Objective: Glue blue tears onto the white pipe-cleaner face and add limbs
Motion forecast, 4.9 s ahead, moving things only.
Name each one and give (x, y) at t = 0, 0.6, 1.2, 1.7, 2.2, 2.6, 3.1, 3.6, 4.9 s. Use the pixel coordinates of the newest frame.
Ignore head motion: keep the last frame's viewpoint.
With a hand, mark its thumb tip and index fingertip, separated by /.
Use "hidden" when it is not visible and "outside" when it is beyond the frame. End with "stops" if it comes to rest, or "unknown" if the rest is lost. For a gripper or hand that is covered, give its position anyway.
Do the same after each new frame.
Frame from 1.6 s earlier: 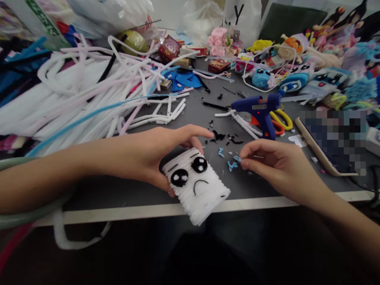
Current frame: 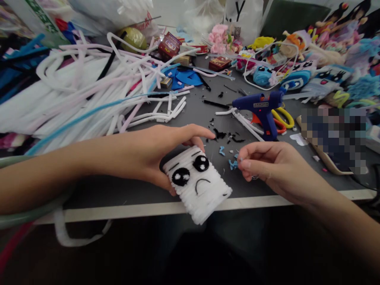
right hand: (237, 168)/(239, 163) (222, 169)/(213, 173) (219, 171)/(210, 174) (223, 172)/(212, 178) (219, 166)/(209, 174) (224, 169)/(211, 175) (238, 178)/(212, 183) (254, 170)/(230, 174) (276, 157)/(280, 163)

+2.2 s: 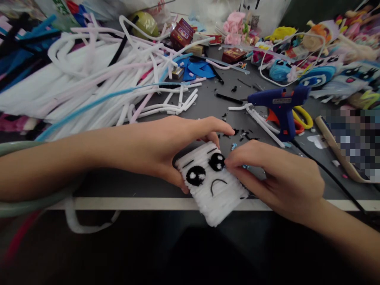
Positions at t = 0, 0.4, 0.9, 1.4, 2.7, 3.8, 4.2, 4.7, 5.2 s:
left hand: (193, 193)/(240, 139) (193, 194)/(239, 140) (196, 185)/(236, 136) (192, 183)/(234, 135) (187, 189)/(231, 135) (276, 152)/(286, 157) (285, 148)/(296, 152) (294, 134)/(283, 160) (195, 101)/(190, 107)
right hand: (236, 165)/(225, 173) (240, 168)/(228, 174) (255, 179)/(229, 182) (275, 172)/(251, 174) (296, 160)/(301, 166) (261, 160)/(281, 155) (261, 158)/(292, 148) (262, 154)/(288, 148) (306, 178)/(300, 144)

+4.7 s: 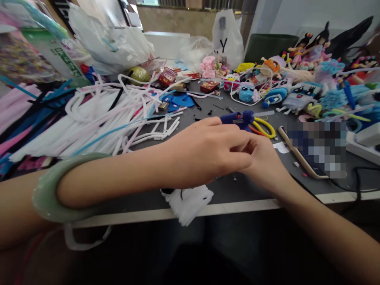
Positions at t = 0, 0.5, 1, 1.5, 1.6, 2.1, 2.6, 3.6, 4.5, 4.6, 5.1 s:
white pipe-cleaner sad face: (186, 199) (186, 199) (186, 199) (186, 199) (186, 199) (186, 199) (186, 199) (185, 191) (185, 194) stops
left hand: (225, 149)/(231, 167) (166, 132)/(165, 135) (154, 120)/(164, 115) (163, 125)/(167, 117) (167, 127)/(170, 120) (188, 147)/(188, 142) (164, 169)/(185, 144) (157, 195)/(197, 160) (163, 197)/(199, 158) stops
right hand: (218, 164)/(235, 157) (243, 179)/(243, 154) (218, 157)/(216, 161) (214, 155)/(211, 161) (213, 155)/(211, 160) (203, 146)/(204, 152) (220, 144)/(219, 153) (218, 149)/(218, 150) (206, 207)/(199, 187) (203, 212)/(199, 186) (199, 217)/(198, 186)

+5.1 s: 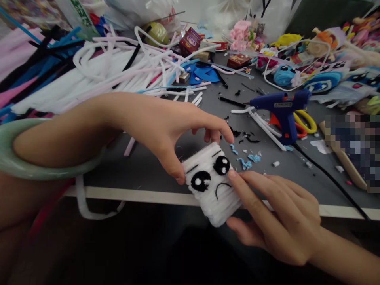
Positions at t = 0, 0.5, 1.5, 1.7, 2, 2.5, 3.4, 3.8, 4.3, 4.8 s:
tiny blue pipe-cleaner tear: hidden hidden hidden hidden hidden hidden (233, 148) (233, 148) (233, 147) (229, 140)
left hand: (188, 184)/(232, 143) (190, 183)/(232, 143) (191, 179)/(228, 143) (190, 181)/(230, 144) (190, 182)/(229, 145) (190, 180)/(229, 144) (187, 175)/(226, 145) (190, 173)/(227, 150) (202, 138)/(219, 124) (216, 140)/(223, 134)
right hand: (234, 214)/(231, 176) (233, 216)/(236, 176) (231, 219)/(229, 181) (230, 218)/(229, 179) (233, 220)/(232, 177) (231, 217)/(229, 176) (245, 214)/(236, 175) (264, 149)/(256, 148) (237, 148)/(236, 148) (234, 141)/(231, 147)

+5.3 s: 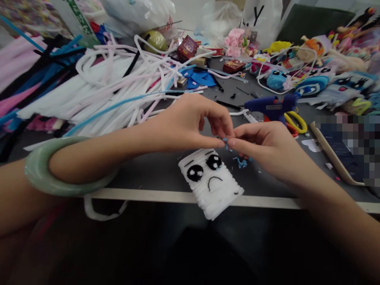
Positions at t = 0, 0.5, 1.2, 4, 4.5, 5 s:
blue hot glue gun: (274, 107) (274, 107) (274, 107) hidden (299, 164) (296, 164)
tiny blue pipe-cleaner tear: (226, 142) (227, 137) hidden (217, 127) stops
left hand: (226, 143)/(230, 141) (222, 137)/(230, 138) (223, 139)/(231, 133) (217, 129)/(222, 121) (215, 130)/(222, 122) (219, 131)/(221, 121)
right hand: (226, 141)/(227, 152) (231, 142)/(227, 151) (268, 134)/(283, 141) unknown

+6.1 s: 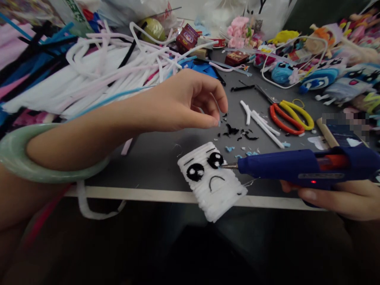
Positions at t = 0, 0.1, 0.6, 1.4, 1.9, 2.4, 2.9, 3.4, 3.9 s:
blue hot glue gun: (311, 165) (311, 165) (311, 164) (313, 163) (313, 162) (312, 148) (283, 92) (278, 93) (280, 94)
right hand: (294, 192)/(285, 193) (292, 194)/(285, 195) (293, 193)/(286, 196) (294, 192)/(282, 189) (293, 189)/(280, 186) (288, 165)/(279, 156) (272, 110)/(288, 119) (264, 107)/(279, 118) (272, 116)/(290, 124)

